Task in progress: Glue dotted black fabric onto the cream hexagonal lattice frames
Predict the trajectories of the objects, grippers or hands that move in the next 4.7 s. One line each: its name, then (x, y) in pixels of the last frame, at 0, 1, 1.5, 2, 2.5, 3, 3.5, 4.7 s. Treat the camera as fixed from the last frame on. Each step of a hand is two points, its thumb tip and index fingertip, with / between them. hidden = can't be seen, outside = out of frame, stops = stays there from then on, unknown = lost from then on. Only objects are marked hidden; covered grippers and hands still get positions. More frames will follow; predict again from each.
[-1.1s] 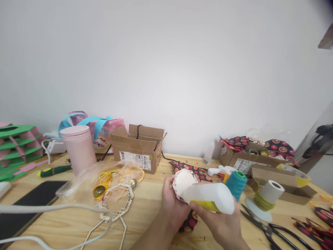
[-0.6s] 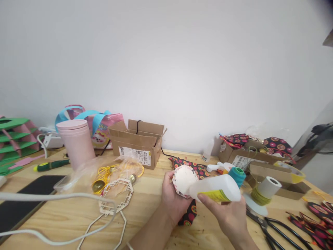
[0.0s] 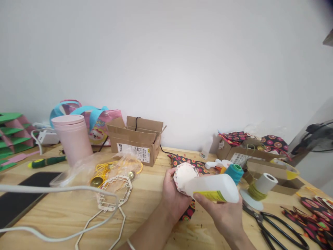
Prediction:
white glue bottle with yellow label: (212, 189) (225, 199) (225, 200) (230, 196) (236, 192) (229, 200) (228, 201) (218, 190)
right hand: (198, 193)/(204, 182) (205, 196)/(212, 187) (209, 196)/(216, 190) (210, 193)/(217, 189) (214, 191)/(220, 187) (208, 197)/(216, 191) (213, 195)/(221, 192) (195, 189)/(202, 180)

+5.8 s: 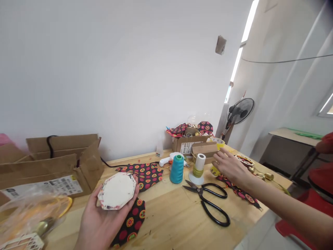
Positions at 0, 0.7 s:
cream polygonal frame panel: (118, 190) (97, 208)
left hand: (105, 185)/(117, 174) (90, 196)/(107, 187)
right hand: (219, 164)/(217, 167) (214, 184)/(204, 177)

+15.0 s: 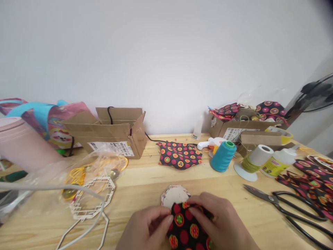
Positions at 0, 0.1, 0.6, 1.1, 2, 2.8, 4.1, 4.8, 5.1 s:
small dotted black fabric cutout: (188, 228) (184, 217) (177, 208) (176, 205) (178, 207) (177, 209) (182, 204) (177, 203) (180, 210)
right hand: (193, 209)/(184, 207) (189, 199)/(180, 197) (184, 189)/(175, 187) (185, 190)/(177, 186) (181, 189)/(174, 186) (180, 187)/(175, 178) (186, 185)/(177, 175) (184, 205)/(177, 179) (187, 200)/(180, 179)

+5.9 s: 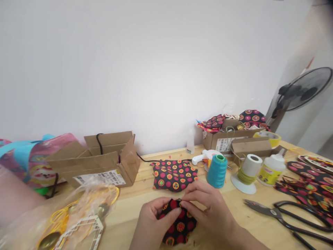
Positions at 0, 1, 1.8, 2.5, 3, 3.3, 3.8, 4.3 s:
small dotted black fabric cutout: (178, 222) (180, 237) (180, 242) outside (178, 235) (178, 228) stops
left hand: (182, 210)/(183, 207) (185, 216)/(187, 212) (188, 220)/(191, 216) (187, 226)/(186, 234) (179, 214)/(181, 219) (173, 203)/(182, 209) (176, 205)/(179, 210) (174, 204)/(179, 209)
right hand: (183, 202)/(182, 205) (180, 207)/(177, 213) (178, 208)/(175, 214) (177, 214)/(176, 224) (177, 216)/(179, 209) (179, 208)/(184, 212) (177, 203)/(183, 209) (178, 200)/(178, 208)

